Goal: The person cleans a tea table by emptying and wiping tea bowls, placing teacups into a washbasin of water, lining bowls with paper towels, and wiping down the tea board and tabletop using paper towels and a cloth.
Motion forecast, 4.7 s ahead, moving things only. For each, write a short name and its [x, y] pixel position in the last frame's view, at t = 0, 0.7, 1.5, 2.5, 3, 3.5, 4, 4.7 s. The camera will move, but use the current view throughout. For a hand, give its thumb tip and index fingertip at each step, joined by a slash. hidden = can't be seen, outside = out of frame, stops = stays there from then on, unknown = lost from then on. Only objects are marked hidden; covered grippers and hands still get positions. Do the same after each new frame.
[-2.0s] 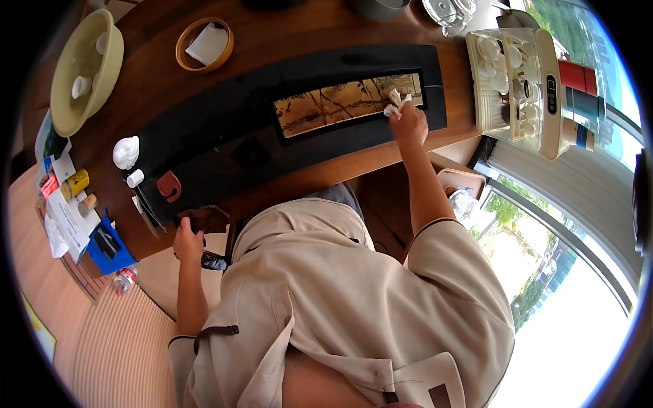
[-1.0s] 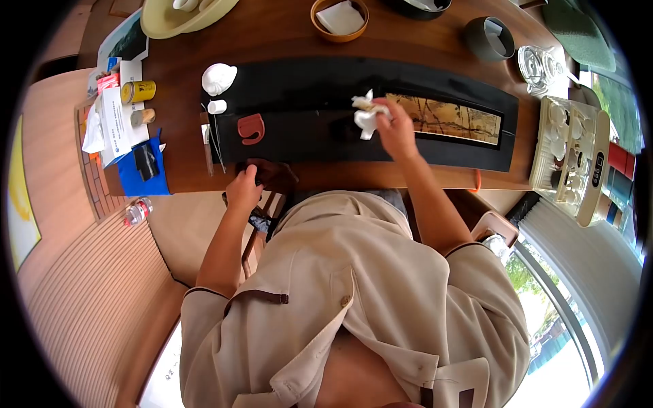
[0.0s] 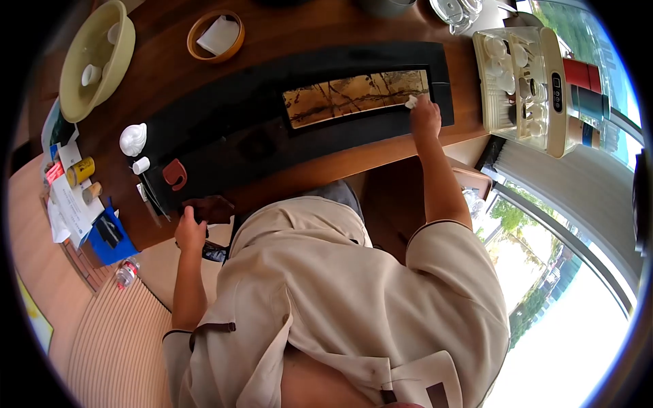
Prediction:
crumpled white paper towel: [412, 102] [274, 129] [282, 124] [248, 128] [223, 120] [203, 142] [281, 126] [280, 126]
right hand: [418, 108]/[419, 105] [282, 135]/[286, 127] [288, 130]/[283, 115] [257, 129]/[248, 115] [230, 137]/[224, 114] [221, 143]/[212, 140] [289, 134]/[281, 125] [287, 127]/[287, 119]

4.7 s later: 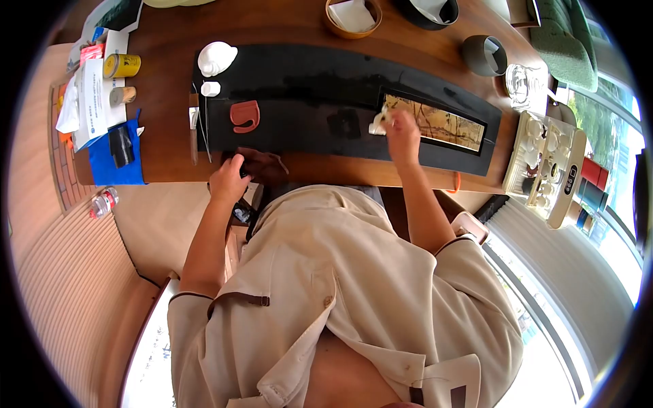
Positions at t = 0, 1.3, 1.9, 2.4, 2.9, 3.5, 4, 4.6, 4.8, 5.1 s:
crumpled white paper towel: [380, 121] [381, 75] [256, 97] [345, 110] [217, 212] hidden hidden hidden hidden hidden
brown cloth: [262, 165] [262, 165] [262, 165] [262, 165] [262, 165] [274, 145] [362, 96] [420, 126] [351, 108] [300, 82]
small reddish-brown holder: [245, 116] [245, 116] [245, 116] [245, 116] [245, 116] [245, 116] [245, 113] [254, 121] [250, 122] [215, 145]
left hand: [249, 175]/[240, 162] [250, 175]/[241, 161] [249, 186]/[238, 165] [267, 249]/[257, 245] [261, 265]/[256, 262] [215, 210]/[209, 200] [259, 145]/[252, 121] [265, 138]/[257, 131] [265, 137]/[258, 134] [233, 160]/[222, 159]
right hand: [385, 125]/[390, 119] [381, 77]/[386, 73] [263, 98]/[263, 95] [350, 109]/[350, 109] [226, 208]/[228, 203] [297, 154]/[296, 146] [357, 97]/[363, 73] [407, 132]/[421, 110] [344, 124]/[355, 91] [274, 88]/[291, 55]

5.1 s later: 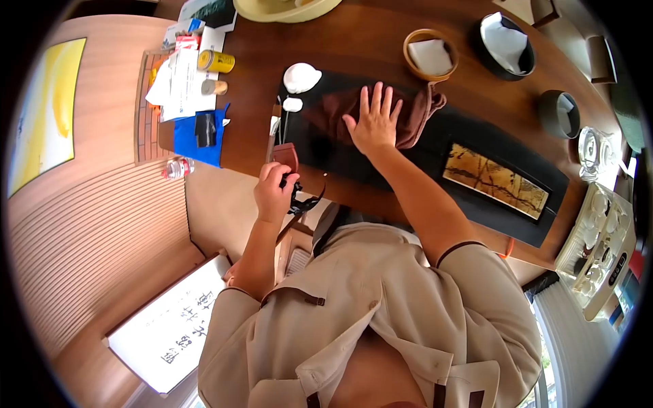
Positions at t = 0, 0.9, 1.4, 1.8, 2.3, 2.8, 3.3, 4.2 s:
brown cloth: [375, 116] [348, 130] [340, 145] [339, 143] [336, 135] [440, 163] [436, 128] [460, 136]
small reddish-brown holder: [286, 156] [329, 134] [307, 133] [309, 132] [291, 181] [270, 183] [324, 115] [325, 114]
left hand: [297, 174]/[288, 170] [325, 145]/[324, 144] [311, 150]/[315, 153] [316, 152]/[316, 156] [278, 187]/[283, 186] [263, 193]/[268, 191] [311, 124]/[310, 125] [302, 185]/[300, 185]
right hand: [348, 118]/[367, 89] [355, 144]/[355, 137] [310, 169]/[307, 135] [335, 165]/[329, 145] [327, 124]/[337, 96] [428, 152]/[432, 131] [427, 131]/[430, 112] [450, 139]/[456, 123]

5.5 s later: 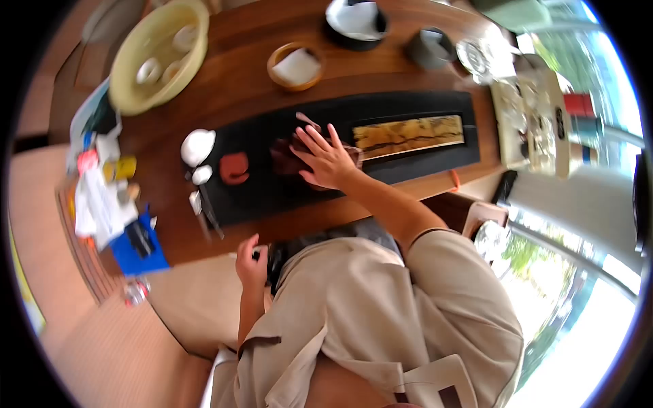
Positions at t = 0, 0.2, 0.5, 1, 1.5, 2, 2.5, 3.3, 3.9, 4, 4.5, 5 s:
brown cloth: [311, 155] [375, 115] [470, 111] [393, 147] [424, 162] [291, 162] [228, 208] [293, 140] [377, 156] [370, 151] [465, 149] [285, 234]
wooden-handled tea brush: [199, 211] [199, 211] [199, 211] [199, 211] [199, 211] [199, 211] [187, 231] [259, 178] [254, 170] [256, 173] stops
metal tea tongs: [209, 209] [209, 209] [209, 209] [209, 209] [209, 209] [209, 209] [189, 220] [268, 171] [264, 162] [266, 165] stops
left hand: [263, 246]/[256, 236] [286, 234]/[283, 222] [314, 221]/[311, 211] [330, 231]/[326, 222] [218, 258]/[201, 245] [226, 228]/[190, 212] [206, 247]/[201, 249] [263, 209]/[253, 208] [275, 199]/[247, 183] [279, 207]/[247, 186] [268, 308]/[260, 306] [251, 297]/[250, 296]
right hand: [307, 172]/[299, 149] [369, 127]/[372, 105] [464, 113]/[473, 102] [374, 182]/[379, 151] [398, 156]/[417, 141] [271, 178]/[268, 154] [225, 243]/[207, 226] [281, 140]/[278, 118] [355, 169]/[362, 143] [349, 168]/[349, 142] [458, 142]/[470, 131] [281, 246]/[270, 225]

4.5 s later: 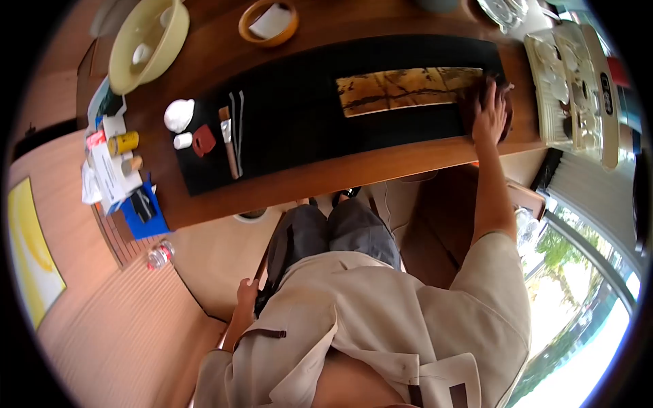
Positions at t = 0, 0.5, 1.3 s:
brown cloth: [488, 109] [263, 202] [189, 213]
left hand: [257, 278]/[250, 275] [241, 265]/[242, 264] [217, 250]/[216, 242]
right hand: [478, 99]/[494, 86] [262, 214]/[246, 191] [207, 229]/[186, 216]

